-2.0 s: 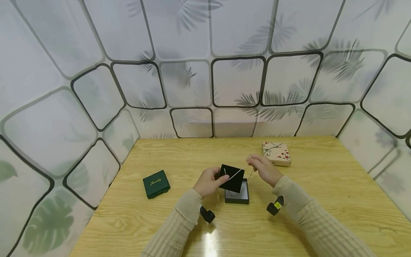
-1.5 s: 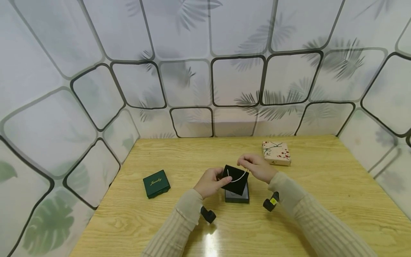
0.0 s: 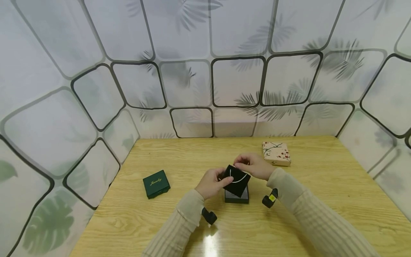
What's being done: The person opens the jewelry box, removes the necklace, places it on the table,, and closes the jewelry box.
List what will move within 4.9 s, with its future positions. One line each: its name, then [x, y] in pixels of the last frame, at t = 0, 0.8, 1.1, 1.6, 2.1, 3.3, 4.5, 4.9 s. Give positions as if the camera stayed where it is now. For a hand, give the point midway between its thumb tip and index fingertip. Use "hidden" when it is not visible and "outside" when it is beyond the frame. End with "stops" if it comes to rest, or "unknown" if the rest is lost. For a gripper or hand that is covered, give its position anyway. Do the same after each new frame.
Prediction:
thin silver necklace: [240, 180] [236, 189] [236, 188] [236, 176] [241, 176] [241, 160] [241, 157] [240, 153]
left hand: [233, 176] [229, 171] [230, 171] [231, 173] [233, 178] [231, 176] [235, 187] [234, 188]
right hand: [234, 166] [227, 169] [229, 168] [230, 165] [231, 162] [242, 144] [244, 134] [242, 126]

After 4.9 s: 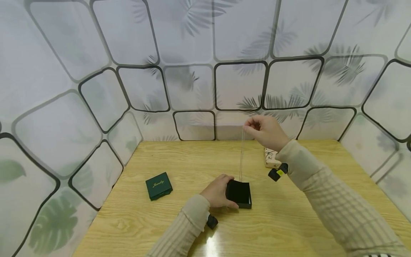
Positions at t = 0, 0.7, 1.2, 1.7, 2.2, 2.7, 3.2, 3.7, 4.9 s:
thin silver necklace: [242, 155] [234, 147] [222, 142] [219, 138] [215, 136] [212, 140] [211, 145] [210, 152] [204, 179]
right hand: [244, 128] [234, 120] [224, 115] [220, 109] [215, 108] [211, 115] [210, 123] [208, 138] [203, 175]

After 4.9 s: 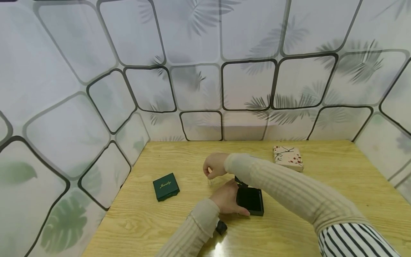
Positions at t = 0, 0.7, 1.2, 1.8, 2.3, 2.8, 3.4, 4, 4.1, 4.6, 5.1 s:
thin silver necklace: [211, 181] [209, 184] [206, 188] [211, 183] stops
black velvet insert pad: [249, 199] [249, 199] [249, 199] [249, 199] [249, 199] [249, 199] [249, 199] [249, 199] [249, 199] [249, 199] [259, 203]
dark green jewelry box base: [251, 205] [254, 208] [258, 213] [259, 211] [256, 208] stops
right hand: [209, 177] [204, 181] [202, 188] [201, 184] [216, 164] [245, 162] [264, 176] [266, 187] [265, 189] [262, 198] [260, 201]

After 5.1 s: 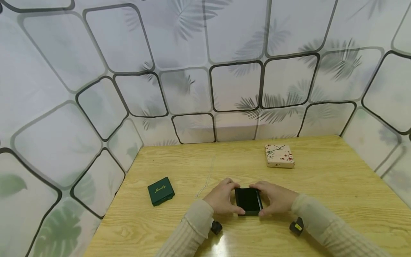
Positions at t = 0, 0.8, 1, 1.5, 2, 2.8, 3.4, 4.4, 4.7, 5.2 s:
left hand: [243, 198] [244, 198] [244, 199] [240, 197] [241, 196] [241, 197] [217, 186] [171, 181] [167, 185] [164, 190]

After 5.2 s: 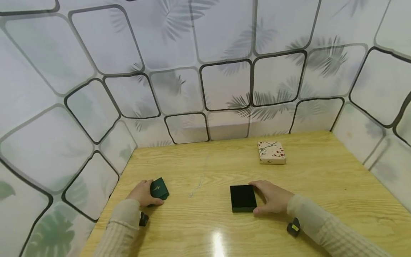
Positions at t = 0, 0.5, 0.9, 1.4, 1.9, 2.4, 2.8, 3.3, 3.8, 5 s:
dark green jewelry box base: [243, 203] [243, 203] [244, 203] [242, 202] [241, 201] [238, 202] [236, 202] [238, 204] [241, 208] [237, 210]
green jewelry box lid with gold lettering: [157, 191] [157, 191] [159, 190] [172, 186] [182, 186] [197, 186] [208, 187] [223, 191] [231, 195] [232, 196]
left hand: [158, 191] [156, 191] [158, 191] [171, 187] [182, 185] [197, 185] [208, 185] [223, 189] [231, 194] [231, 197]
right hand: [251, 196] [251, 196] [250, 196] [250, 195] [248, 194] [245, 194] [243, 195] stops

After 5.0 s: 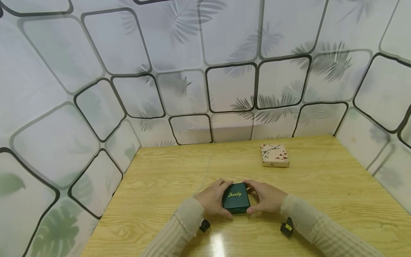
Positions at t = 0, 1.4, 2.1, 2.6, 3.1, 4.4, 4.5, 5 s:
dark green jewelry box base: [240, 211] [239, 214] [237, 214] [235, 214] [234, 212] [215, 195] [212, 193] [202, 187]
green jewelry box lid with gold lettering: [236, 196] [236, 200] [236, 200] [235, 200] [234, 197] [215, 183] [212, 181] [202, 175]
left hand: [234, 198] [232, 199] [230, 201] [229, 200] [228, 196] [211, 183] [209, 181] [199, 176]
right hand: [243, 195] [243, 197] [243, 197] [242, 197] [241, 195] [222, 180] [220, 178] [210, 173]

